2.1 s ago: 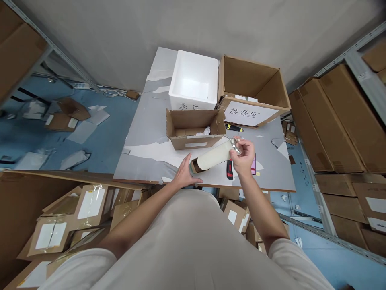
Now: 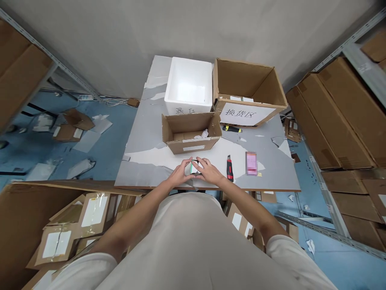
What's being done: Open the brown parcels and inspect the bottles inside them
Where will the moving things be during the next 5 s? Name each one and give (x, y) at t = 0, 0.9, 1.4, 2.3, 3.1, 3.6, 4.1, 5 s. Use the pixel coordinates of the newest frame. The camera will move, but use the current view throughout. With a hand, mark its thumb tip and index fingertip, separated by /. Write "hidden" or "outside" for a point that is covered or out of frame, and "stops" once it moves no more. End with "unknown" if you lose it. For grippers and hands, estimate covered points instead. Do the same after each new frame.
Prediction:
green and white bottle carton: (192, 169) (293, 66) (224, 91) stops
open brown cardboard box: (191, 133) (191, 133) (191, 133) (191, 133) (196, 157) (255, 183) (299, 264) hidden
left hand: (195, 178)/(193, 161) (202, 141)/(205, 134) (199, 142)/(204, 137) (176, 155)/(170, 143) (178, 167)/(176, 159) (222, 183)/(224, 166) (261, 229)/(266, 218) (161, 185)/(156, 179)
right hand: (196, 177)/(192, 164) (309, 57)/(330, 38) (222, 87)/(230, 82) (223, 145)/(224, 135) (213, 177)/(217, 168) (249, 220)/(252, 208) unknown

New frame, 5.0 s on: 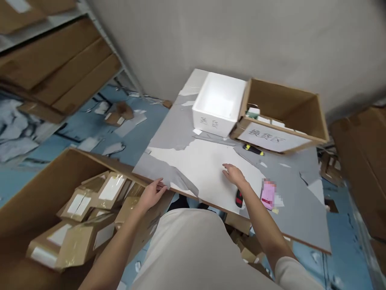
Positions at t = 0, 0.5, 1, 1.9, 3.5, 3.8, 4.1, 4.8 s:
taped brown parcel with white label: (128, 211) (50, 246) (76, 243) (66, 256) (159, 146) stops
taped brown parcel with white label: (112, 190) (112, 190) (112, 190) (112, 190) (112, 190) (112, 190) (110, 188) (102, 212)
left hand: (169, 185)/(167, 177) (82, 225)/(76, 226) (69, 253)/(75, 251) unknown
right hand: (225, 171)/(223, 166) (118, 179)/(113, 178) (87, 237)/(80, 221) (88, 237)/(90, 232) (171, 131)/(178, 126) (121, 165)/(120, 159) (107, 189)/(110, 173) unknown

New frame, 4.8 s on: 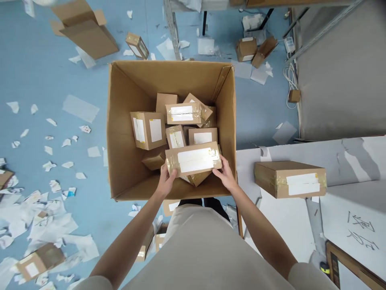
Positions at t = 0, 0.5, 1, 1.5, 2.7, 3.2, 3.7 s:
taped brown parcel with white label: (194, 160) (270, 237) (301, 217) (291, 197) (294, 201) stops
taped brown parcel with white label: (197, 177) (197, 177) (197, 177) (197, 177) hidden (189, 165) (200, 159)
left hand: (175, 169)/(173, 160) (241, 279)/(232, 225) (291, 236)/(277, 207) (280, 212)/(264, 188) unknown

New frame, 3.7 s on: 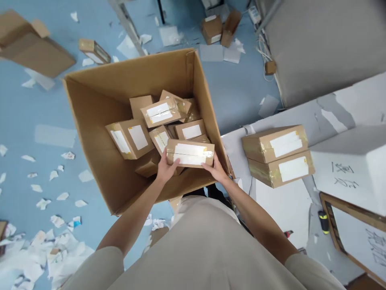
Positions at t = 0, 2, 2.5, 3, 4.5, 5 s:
taped brown parcel with white label: (191, 154) (281, 209) (279, 214) (277, 211) (281, 212) (275, 209)
right hand: (203, 165)/(211, 147) (285, 241)/(290, 233) (299, 249)/(287, 235) (276, 240)/(282, 233) (290, 247)/(287, 237) (292, 246)/(280, 234)

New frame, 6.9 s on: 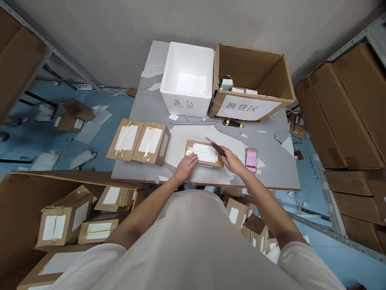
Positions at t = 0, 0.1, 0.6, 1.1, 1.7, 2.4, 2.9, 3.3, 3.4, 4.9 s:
red and black utility knife: (217, 148) (204, 150) (197, 152) (225, 157) (242, 166) (234, 167) (234, 181) (231, 169) (229, 166) (219, 171)
left hand: (194, 165)/(198, 160) (193, 164)/(200, 161) (192, 165)/(199, 162) (192, 165)/(199, 161) (192, 166)/(199, 162) (201, 169)/(203, 144) (203, 167)/(203, 143) (193, 145)/(193, 139) (190, 143)/(191, 141) (197, 137)/(198, 134)
right hand: (223, 157)/(219, 146) (213, 157)/(205, 148) (209, 155)/(195, 151) (235, 160)/(219, 157) (255, 172)/(242, 164) (239, 172)/(236, 164) (241, 183)/(238, 175) (235, 170)/(232, 169) (231, 168)/(230, 167) (221, 171)/(219, 171)

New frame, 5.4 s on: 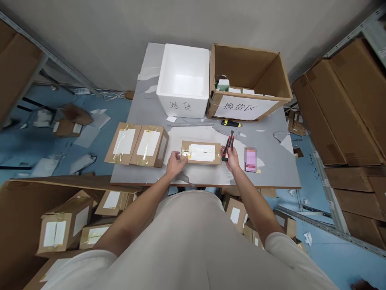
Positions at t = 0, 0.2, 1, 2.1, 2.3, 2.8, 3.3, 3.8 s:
red and black utility knife: (229, 147) (232, 156) (231, 166) (237, 162) (225, 160) (225, 154) (224, 166) (229, 161)
left hand: (187, 160)/(180, 153) (191, 161)/(191, 143) (198, 165)/(195, 143) (192, 167)/(181, 143) (188, 165)/(184, 150) (186, 153)/(185, 155) (183, 170)/(182, 164) (183, 166)/(181, 162)
right hand: (229, 147)/(229, 147) (233, 159)/(233, 154) (233, 169)/(230, 160) (233, 167)/(235, 164) (222, 164)/(224, 161) (221, 157)/(224, 157) (220, 170)/(222, 167) (224, 166)/(226, 163)

